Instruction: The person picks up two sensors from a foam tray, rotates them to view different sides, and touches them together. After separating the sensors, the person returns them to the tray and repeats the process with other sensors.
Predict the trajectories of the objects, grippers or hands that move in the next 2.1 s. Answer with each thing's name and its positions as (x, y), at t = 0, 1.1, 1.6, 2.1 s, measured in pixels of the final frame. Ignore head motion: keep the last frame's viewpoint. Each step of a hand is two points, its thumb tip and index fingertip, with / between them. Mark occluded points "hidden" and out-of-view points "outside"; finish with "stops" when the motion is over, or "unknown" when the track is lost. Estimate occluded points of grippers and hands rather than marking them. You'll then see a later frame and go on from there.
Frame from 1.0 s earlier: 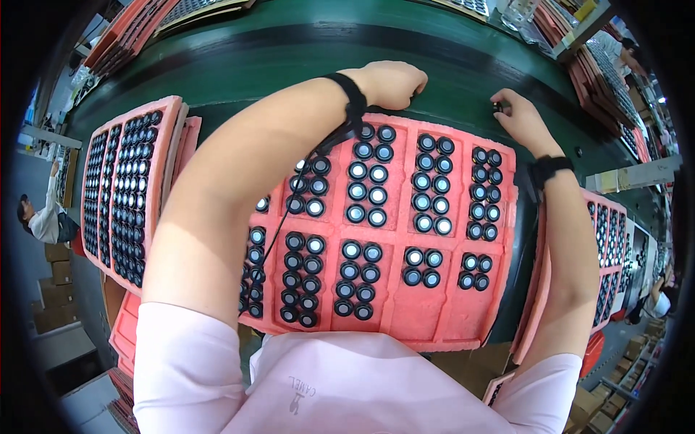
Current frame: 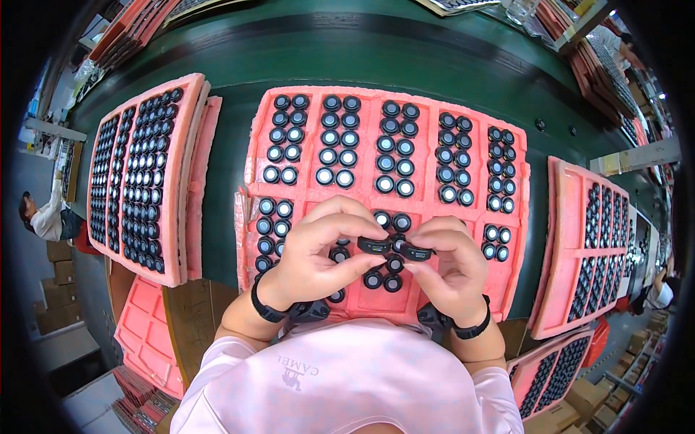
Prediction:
right hand: (406, 265)/(415, 243) (407, 257)/(429, 231) (407, 259)/(426, 238) (410, 259)/(413, 241)

